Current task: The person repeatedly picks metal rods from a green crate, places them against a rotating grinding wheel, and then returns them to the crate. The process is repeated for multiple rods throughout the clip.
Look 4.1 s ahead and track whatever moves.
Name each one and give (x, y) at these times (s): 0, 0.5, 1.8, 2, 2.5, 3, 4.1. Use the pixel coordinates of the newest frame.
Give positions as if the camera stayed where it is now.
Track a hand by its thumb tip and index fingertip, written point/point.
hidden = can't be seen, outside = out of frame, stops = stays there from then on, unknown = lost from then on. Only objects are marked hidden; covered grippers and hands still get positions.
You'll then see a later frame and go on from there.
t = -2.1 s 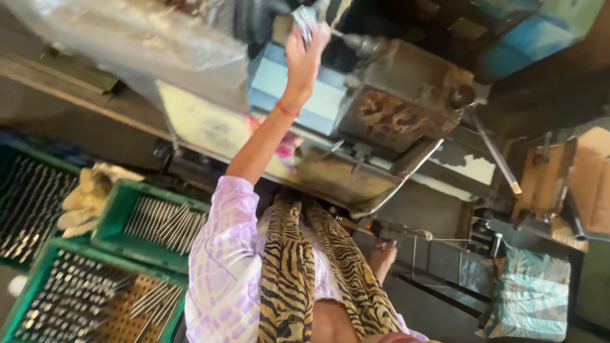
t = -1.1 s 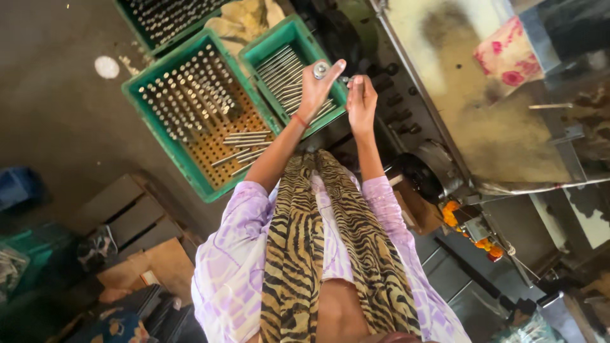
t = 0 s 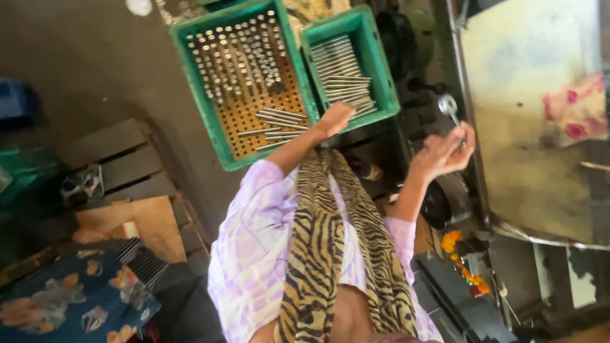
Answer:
steel rod: hidden hidden (419, 132) (404, 151) (408, 151) (433, 155) (456, 169)
small metal driving clamp: (447, 105) (442, 152) (424, 131) (410, 153) (447, 136) (440, 154) (462, 170)
metal clamp key: (458, 126) (450, 170) (438, 156) (422, 163) (450, 160) (443, 175) (456, 197)
left hand: (358, 112)/(357, 112) (254, 125)/(255, 118) (431, 145)/(440, 129) (410, 164)/(418, 152) (457, 147)/(449, 146) (452, 171)/(448, 164) (472, 187)/(463, 181)
right hand: (462, 127)/(463, 124) (450, 169)/(451, 168) (446, 160)/(434, 151) (433, 160)/(413, 162) (453, 165)/(454, 166) (441, 175)/(448, 174) (458, 205)/(448, 218)

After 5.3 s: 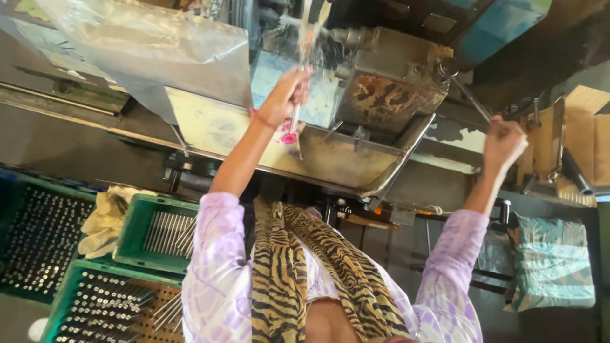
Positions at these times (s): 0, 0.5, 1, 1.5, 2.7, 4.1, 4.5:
steel rod: (297, 107) (313, 86) (314, 61) (313, 61) (309, 52) (305, 26) (306, 25)
small metal driving clamp: (303, 71) hidden hidden hidden hidden (284, 17) (282, 17)
left hand: (310, 71)/(307, 74) (313, 47)/(307, 56) (312, 13)/(295, 16) (313, 18)/(307, 23) (307, 18)/(294, 12) (303, 10)/(282, 7) (299, 8)/(284, 10)
right hand: (496, 112)/(498, 121) (507, 109)/(504, 123) (511, 110)/(505, 130) (514, 110)/(504, 135) (511, 119)/(502, 137) (505, 117)/(503, 133) (528, 143)/(507, 154)

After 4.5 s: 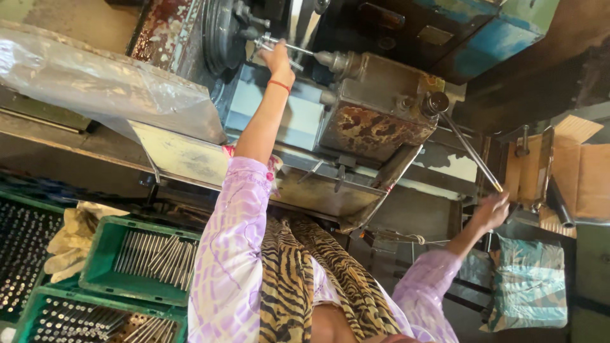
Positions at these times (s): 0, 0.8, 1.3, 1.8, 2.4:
steel rod: (284, 59) (198, 174) (159, 236) (151, 277) (116, 294)
small metal driving clamp: (263, 46) (189, 181) (161, 233) (158, 278) (137, 297)
metal clamp key: hidden hidden (275, 202) (177, 275) (178, 291)
left hand: (282, 30)/(266, 31) (205, 174)/(206, 180) (141, 228)/(143, 213) (150, 274)/(152, 264) (104, 290)/(114, 278)
right hand: (514, 188)/(492, 195) (382, 194)/(385, 197) (276, 204)/(278, 204) (166, 278)/(175, 276) (179, 292)/(187, 289)

